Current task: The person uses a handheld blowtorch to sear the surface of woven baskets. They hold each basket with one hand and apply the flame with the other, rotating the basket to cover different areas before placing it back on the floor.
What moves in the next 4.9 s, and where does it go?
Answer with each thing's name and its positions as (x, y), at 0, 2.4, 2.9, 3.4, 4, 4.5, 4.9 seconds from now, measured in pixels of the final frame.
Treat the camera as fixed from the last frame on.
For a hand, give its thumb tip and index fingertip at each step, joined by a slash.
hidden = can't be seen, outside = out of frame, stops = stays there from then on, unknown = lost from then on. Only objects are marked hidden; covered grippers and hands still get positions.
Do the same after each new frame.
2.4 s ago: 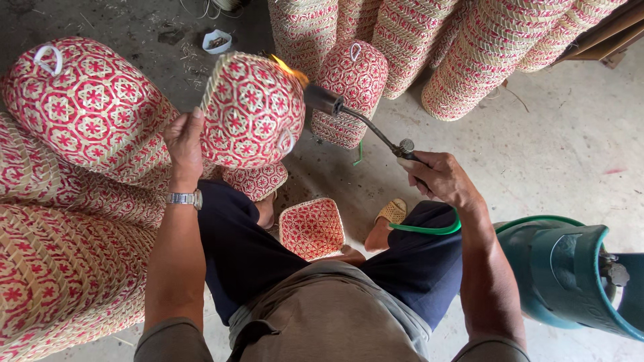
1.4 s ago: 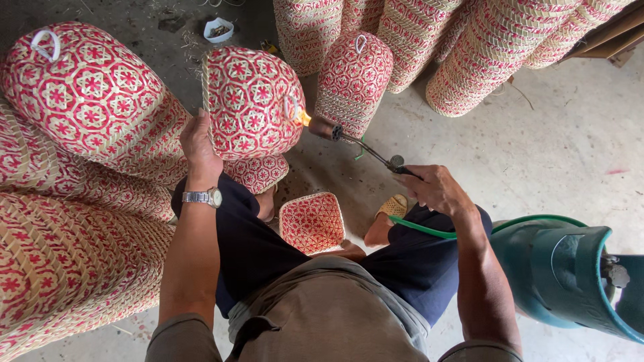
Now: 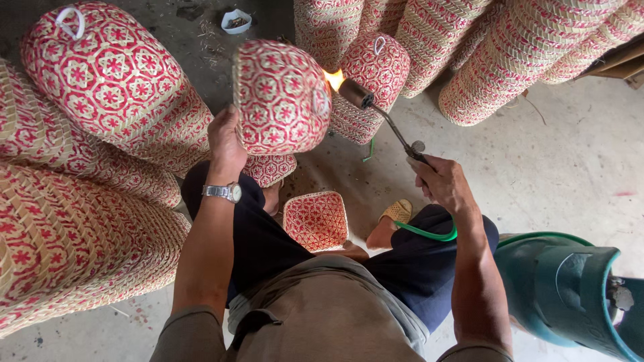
handheld gas blowtorch: (393, 128) (378, 128) (391, 127) (393, 132) (383, 120) (382, 114) (389, 119)
red patterned woven basket: (281, 98) (88, 74) hidden hidden hidden (56, 60) (56, 60)
red patterned woven basket: (315, 221) (315, 221) (315, 221) (315, 221) (310, 220) (325, 227) (311, 169)
left hand: (230, 107)/(241, 109) (107, 62)/(47, 37) (300, 161)/(289, 150) (328, 228)/(316, 220) (334, 248)/(331, 245) (323, 215)/(320, 218) (290, 157)/(291, 165)
right hand: (414, 163)/(418, 183) (396, 172)/(399, 188) (401, 165)/(403, 180) (400, 161)/(401, 174) (398, 161)/(395, 168) (395, 155)/(395, 169) (399, 154)/(399, 173)

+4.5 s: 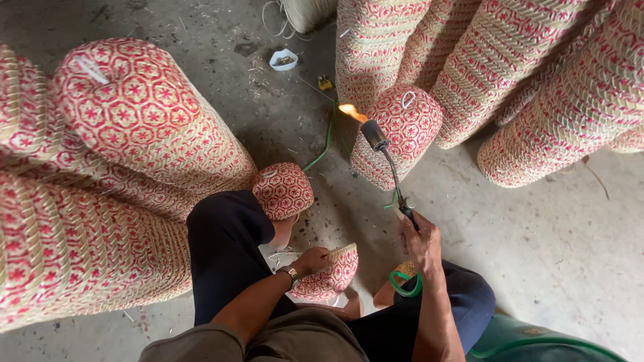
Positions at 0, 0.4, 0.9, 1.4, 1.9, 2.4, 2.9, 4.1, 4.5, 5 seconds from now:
handheld gas blowtorch: (393, 173) (398, 180) (361, 199) (366, 197) (362, 201) (362, 196) (353, 206) (358, 202) (368, 192) (368, 185)
red patterned woven basket: (327, 275) (315, 216) (255, 146) (243, 146) (238, 146) (237, 127) (235, 104) (245, 108) (246, 127) (251, 158)
left hand: (331, 260)/(327, 262) (301, 200)/(302, 207) (196, 128)/(193, 147) (169, 128)/(175, 126) (162, 121)/(170, 120) (162, 131)/(187, 115) (179, 126)/(204, 114) (162, 125)/(187, 111) (164, 126)/(177, 119) (198, 132)/(195, 158)
right hand: (402, 215)/(401, 229) (404, 216)/(404, 235) (389, 246)/(395, 262) (390, 247)/(398, 264) (393, 248)/(398, 266) (393, 248)/(398, 268) (377, 251)/(387, 266) (386, 245)/(390, 260) (389, 238)/(393, 258) (389, 227)/(395, 249)

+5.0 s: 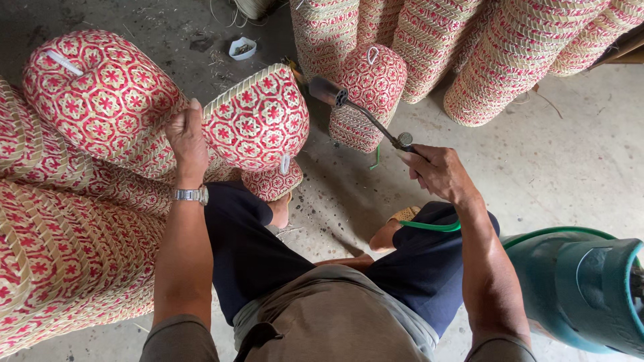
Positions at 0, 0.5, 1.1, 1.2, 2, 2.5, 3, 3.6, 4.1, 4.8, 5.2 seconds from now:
handheld gas blowtorch: (375, 122) (373, 122) (368, 122) (376, 125) (353, 149) (372, 127) (356, 145) (352, 161) (356, 159) (403, 129) (393, 129)
red patterned woven basket: (256, 119) (260, 126) (264, 127) (265, 125) (284, 127) (264, 114) (270, 109) (265, 112) (267, 98) (268, 103) (276, 114)
left hand: (194, 104)/(197, 132) (209, 109)/(208, 137) (224, 115)/(220, 139) (225, 117)/(221, 140) (252, 140)/(260, 146) (264, 155)/(262, 148) (259, 144)/(263, 137) (229, 136)/(238, 129) (218, 137)/(231, 123) (191, 115)/(197, 114) (227, 120)/(230, 114)
right hand: (403, 155)/(411, 175) (403, 154)/(405, 167) (397, 154)/(401, 158) (398, 155)/(402, 158) (384, 179)/(387, 171) (403, 159)/(405, 158) (385, 176)/(387, 169) (381, 195)/(380, 188) (392, 189)/(395, 187) (431, 160)/(436, 184) (425, 158)/(431, 178)

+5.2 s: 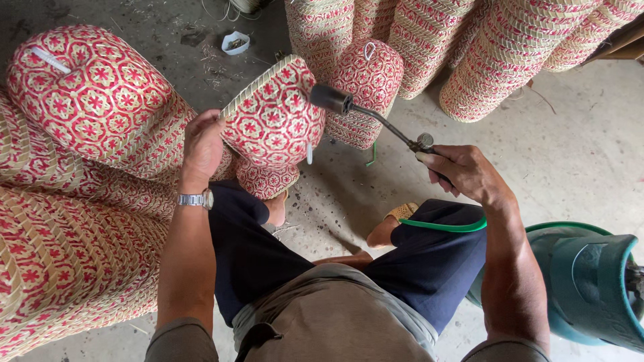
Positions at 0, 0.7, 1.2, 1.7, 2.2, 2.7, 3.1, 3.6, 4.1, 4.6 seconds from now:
handheld gas blowtorch: (390, 127) (360, 151) (362, 153) (378, 136) (378, 115) (383, 120) (382, 111) (379, 100) (345, 110) (355, 108)
red patterned woven basket: (272, 113) (258, 108) (264, 114) (268, 102) (255, 105) (243, 84) (246, 86) (273, 104) (295, 113) (291, 111)
left hand: (221, 119)/(224, 113) (235, 107)/(235, 95) (234, 112)/(235, 106) (236, 129)/(240, 119) (253, 148)/(255, 134) (258, 161)/(270, 147) (264, 167)/(270, 151) (279, 190)/(282, 173) (297, 183)/(302, 174) (307, 185)/(316, 168)
right hand: (423, 156)/(429, 176) (395, 184)/(392, 177) (397, 178)/(397, 175) (407, 163)/(405, 171) (407, 144)/(410, 158) (409, 150)/(413, 158) (409, 145)/(411, 155) (403, 129)/(407, 141) (376, 138)/(378, 137) (378, 151)/(387, 150)

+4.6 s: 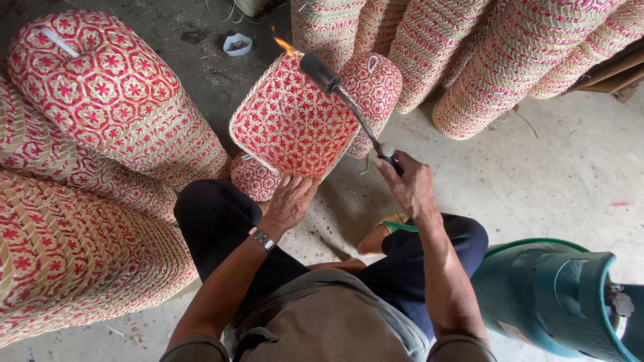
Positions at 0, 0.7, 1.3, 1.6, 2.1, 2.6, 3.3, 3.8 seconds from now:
handheld gas blowtorch: (359, 118) (387, 97) (367, 114) (345, 150) (339, 144) (328, 151) (370, 140) (369, 143)
red patterned woven basket: (296, 117) (328, 148) (323, 185) (302, 150) (299, 139) (298, 140) (295, 139) (288, 132)
left hand: (306, 190)/(316, 174) (355, 196)/(346, 169) (285, 155)/(278, 157) (265, 163)/(259, 149) (271, 168)/(269, 158) (268, 169)/(267, 153) (265, 168)/(263, 150) (263, 166)/(262, 156)
right hand: (379, 161)/(387, 160) (376, 147)/(386, 156) (380, 161)/(392, 156) (377, 185)/(380, 179) (361, 184)/(369, 179) (356, 190)/(360, 179) (387, 182)/(393, 182) (386, 180)/(399, 186)

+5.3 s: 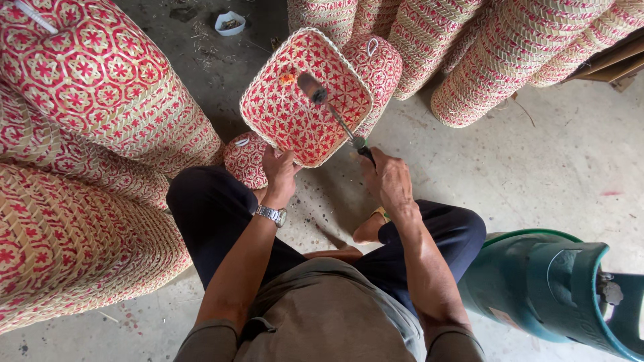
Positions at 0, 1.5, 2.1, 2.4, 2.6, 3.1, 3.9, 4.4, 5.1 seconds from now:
handheld gas blowtorch: (340, 122) (360, 140) (368, 124) (355, 119) (341, 136) (336, 141) (329, 150) (348, 157) (337, 144)
red patterned woven basket: (305, 98) (257, 75) (259, 85) (272, 88) (279, 87) (294, 95) (306, 105) (293, 106) (305, 121)
left hand: (295, 149)/(285, 136) (261, 134)/(245, 122) (262, 146)/(246, 130) (269, 146)/(255, 130) (269, 143)/(256, 126) (272, 144)/(251, 125) (283, 156)/(280, 143) (280, 157)/(271, 143) (283, 159)/(277, 145)
right hand: (359, 158)/(366, 160) (386, 175)/(393, 172) (391, 160)/(399, 157) (377, 151)/(390, 150) (371, 162)/(381, 159) (366, 165)/(377, 166) (359, 172)/(359, 169) (374, 187)/(379, 185) (357, 179)/(363, 177)

